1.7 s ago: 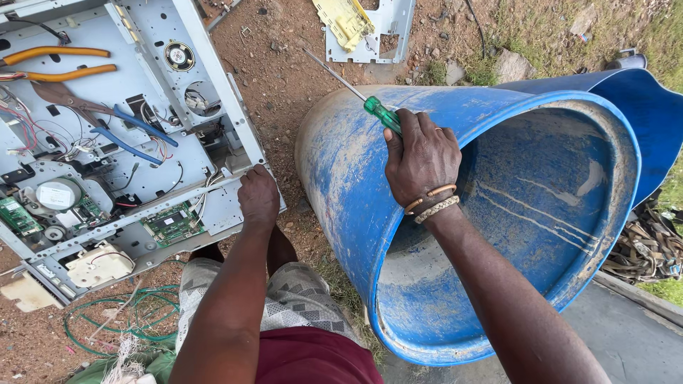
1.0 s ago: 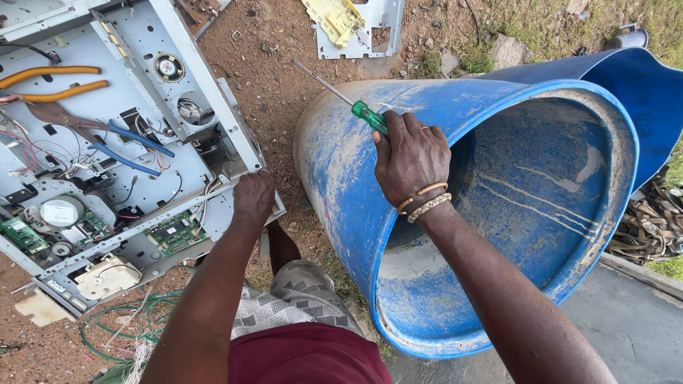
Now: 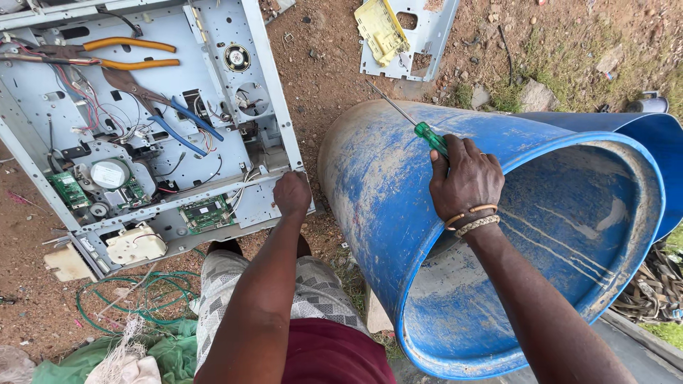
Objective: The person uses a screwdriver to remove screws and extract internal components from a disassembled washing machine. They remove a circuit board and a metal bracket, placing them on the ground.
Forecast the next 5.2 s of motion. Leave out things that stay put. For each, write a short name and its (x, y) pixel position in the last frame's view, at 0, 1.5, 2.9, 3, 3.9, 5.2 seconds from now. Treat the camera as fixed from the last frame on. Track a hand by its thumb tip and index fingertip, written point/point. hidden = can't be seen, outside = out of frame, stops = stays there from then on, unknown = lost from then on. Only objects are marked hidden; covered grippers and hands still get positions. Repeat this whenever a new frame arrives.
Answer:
green-handled screwdriver: (419, 128) (419, 126) (347, 191) (310, 225) (227, 271) (216, 263)
left hand: (301, 171)/(299, 182) (53, 170)/outside outside outside outside outside
right hand: (435, 151)/(446, 140) (436, 151)/(448, 144) (363, 205)/(372, 196) (325, 245)/(332, 225) (226, 279)/(231, 268) (216, 269)/(218, 259)

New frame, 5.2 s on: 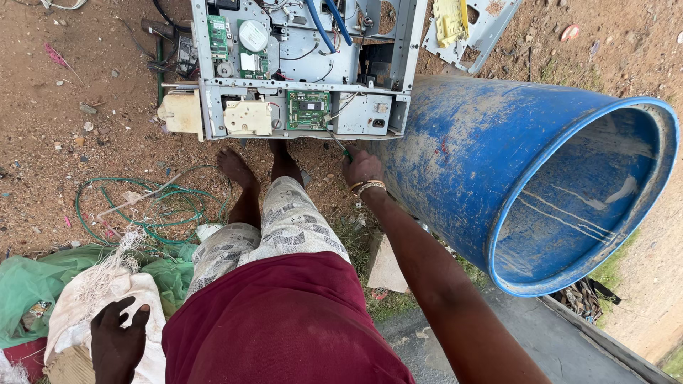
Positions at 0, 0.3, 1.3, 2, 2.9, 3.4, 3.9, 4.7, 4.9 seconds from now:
green-handled screwdriver: (345, 151) (339, 147) (328, 141) (338, 152) (336, 134) (345, 147) (350, 140) stops
left hand: (148, 308)/(131, 301) (149, 306)/(133, 300) (149, 300)/(135, 292) (322, 139)/(319, 151) (336, 144)/(343, 146) (183, 68)/(182, 70) (74, 188)/(68, 190) (113, 197)/(107, 195) (111, 198)/(103, 195)
right hand: (347, 156)/(345, 150) (344, 155)/(341, 151) (336, 155)/(339, 153) (340, 150)/(337, 154) (339, 138)/(341, 134) (341, 151)/(345, 147) (346, 138)/(350, 136) stops

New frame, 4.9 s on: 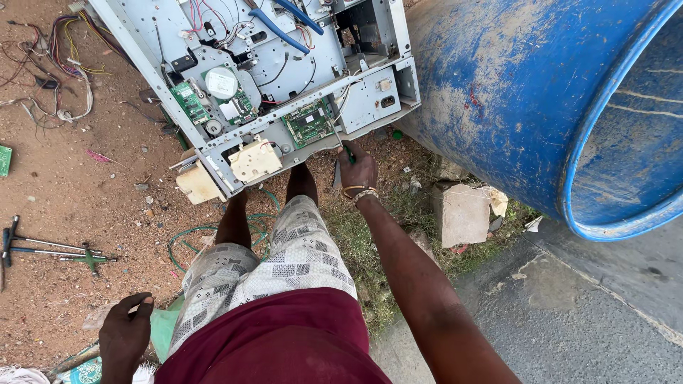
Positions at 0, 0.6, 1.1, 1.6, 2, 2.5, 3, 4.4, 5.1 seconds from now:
green-handled screwdriver: (344, 147) (332, 120) (322, 116) (321, 104) (313, 105) (331, 95) (338, 86) (315, 87) (324, 91)
left hand: (151, 298)/(146, 295) (160, 296)/(157, 292) (223, 183)/(230, 183) (318, 99)/(325, 104) (322, 104)/(331, 96) (276, 133)/(287, 138) (125, 51)/(107, 53) (119, 56)/(110, 63) (122, 57)/(111, 67)
right hand: (340, 148)/(344, 142) (337, 117)/(335, 123) (327, 106)/(325, 110) (325, 102)/(322, 109) (313, 102)/(320, 102) (326, 98)/(333, 100) (331, 86)/(342, 91) (321, 103)/(324, 85) (339, 101)/(343, 96)

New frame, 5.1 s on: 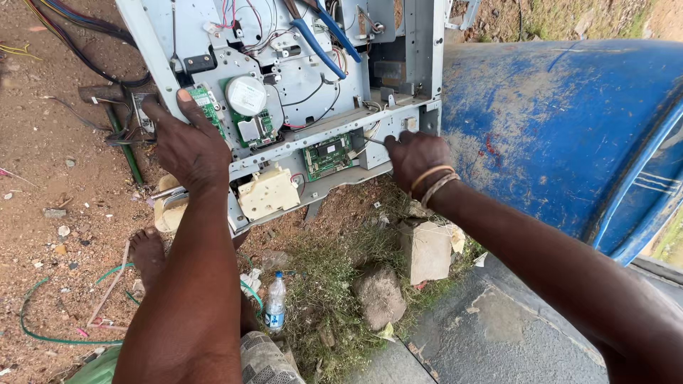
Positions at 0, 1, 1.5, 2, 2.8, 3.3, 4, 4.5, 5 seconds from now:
green-handled screwdriver: (386, 145) (392, 150) (391, 149) (396, 153) (370, 227) (340, 213) (340, 221) (336, 198) (336, 193)
left hand: (181, 92)/(154, 99) (181, 94)/(152, 101) (181, 98)/(156, 105) (180, 97)/(153, 102) (181, 98)/(154, 102) (178, 107)/(129, 104) (195, 114)/(150, 95) (323, 159)/(321, 161) (329, 158)/(320, 152)
right hand: (405, 157)/(405, 151) (412, 158)/(395, 150) (400, 156)/(408, 164) (405, 162)/(409, 147) (376, 236)/(378, 227) (342, 221)/(346, 214) (340, 226)/(342, 216) (337, 201)/(337, 187) (339, 199)/(337, 187)

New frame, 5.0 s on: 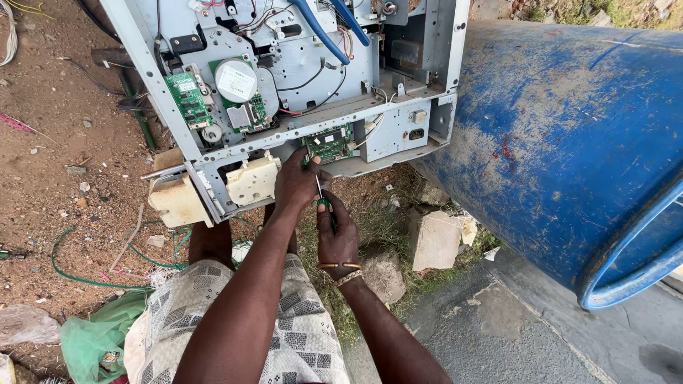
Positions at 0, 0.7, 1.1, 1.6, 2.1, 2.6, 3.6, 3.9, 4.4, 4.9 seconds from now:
green-handled screwdriver: (321, 198) (319, 199) (320, 184) (323, 175) (307, 167) (316, 194) (313, 184) (317, 181) stops
left hand: (319, 159)/(312, 151) (315, 159)/(312, 152) (307, 148)/(312, 148) (304, 148)/(316, 151) (303, 150)/(316, 151) (301, 154)/(314, 158) (303, 158)/(312, 161) (300, 153)/(310, 157) (300, 149)/(308, 151) (290, 152)/(302, 163)
right hand: (322, 206)/(323, 191) (317, 203)/(318, 188) (325, 182)/(322, 176) (310, 188)/(314, 167) (319, 184)/(317, 163) (313, 199)/(325, 187) (331, 214)/(326, 190) (336, 216)/(325, 175) (324, 210)/(335, 199) (322, 195)/(339, 176)

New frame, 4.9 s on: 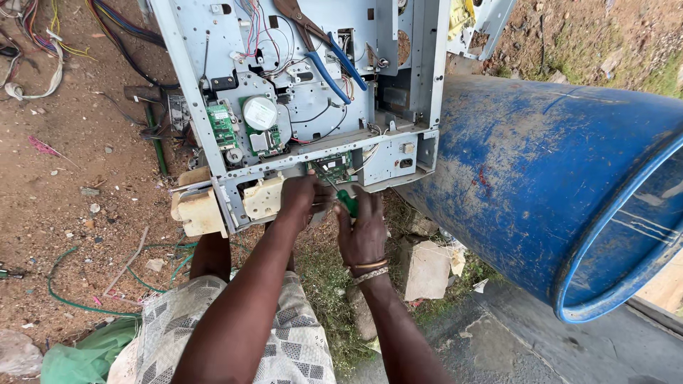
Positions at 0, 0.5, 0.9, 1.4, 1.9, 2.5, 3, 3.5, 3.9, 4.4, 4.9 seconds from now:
green-handled screwdriver: (343, 195) (351, 191) (355, 231) (358, 236) (389, 218) (423, 146) (426, 147) (428, 138) (412, 167) (340, 233) (340, 223)
left hand: (313, 172)/(322, 182) (207, 76)/(179, 67) (206, 73)/(170, 68) (200, 79)/(160, 74) (200, 70)/(164, 70) (349, 197)/(335, 172) (326, 165)/(319, 161) (324, 159)/(316, 154) (337, 197)/(340, 186) (326, 197)/(322, 188) (326, 193)/(324, 180)
right hand: (344, 204)/(357, 189) (358, 200)/(359, 192) (362, 240)/(364, 239) (360, 240)/(365, 230) (377, 218)/(383, 221) (416, 146)/(423, 153) (420, 147)/(429, 152) (420, 145)/(426, 151) (400, 171)/(417, 170) (339, 243)/(346, 239) (340, 233)/(346, 226)

